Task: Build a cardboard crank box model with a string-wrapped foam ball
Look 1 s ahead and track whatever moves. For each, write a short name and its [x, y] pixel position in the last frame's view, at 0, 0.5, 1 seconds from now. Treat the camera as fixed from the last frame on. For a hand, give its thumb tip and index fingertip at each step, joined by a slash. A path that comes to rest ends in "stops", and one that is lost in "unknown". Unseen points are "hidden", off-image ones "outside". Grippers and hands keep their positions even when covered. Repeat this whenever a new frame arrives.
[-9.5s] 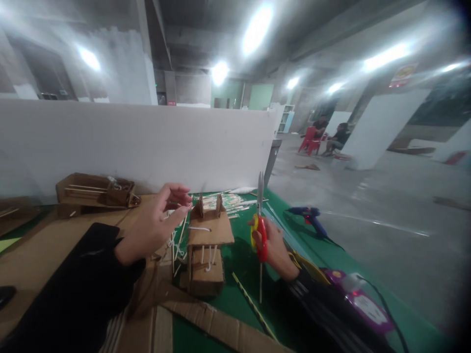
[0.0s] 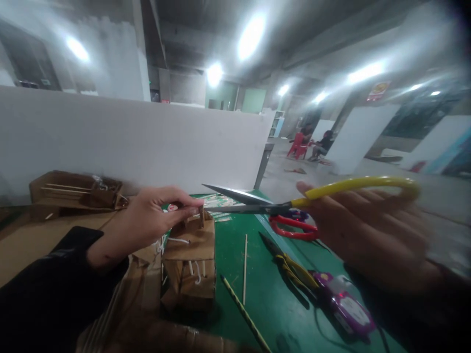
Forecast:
scissors with red and yellow handles: [291, 207] [292, 219] [293, 229]
cardboard crank box model: [190, 258] [195, 262] [200, 261]

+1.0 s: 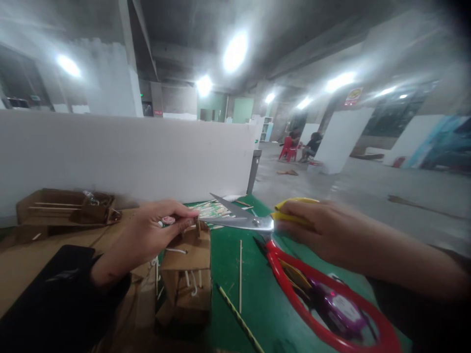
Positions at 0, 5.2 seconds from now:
right hand: [277, 224]/[281, 226] [294, 189]/[290, 205]

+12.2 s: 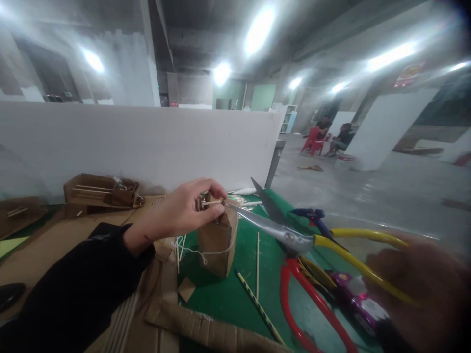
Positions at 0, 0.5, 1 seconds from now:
left hand: [223, 208]/[224, 200] [225, 217]/[223, 202] [219, 215]/[221, 203]

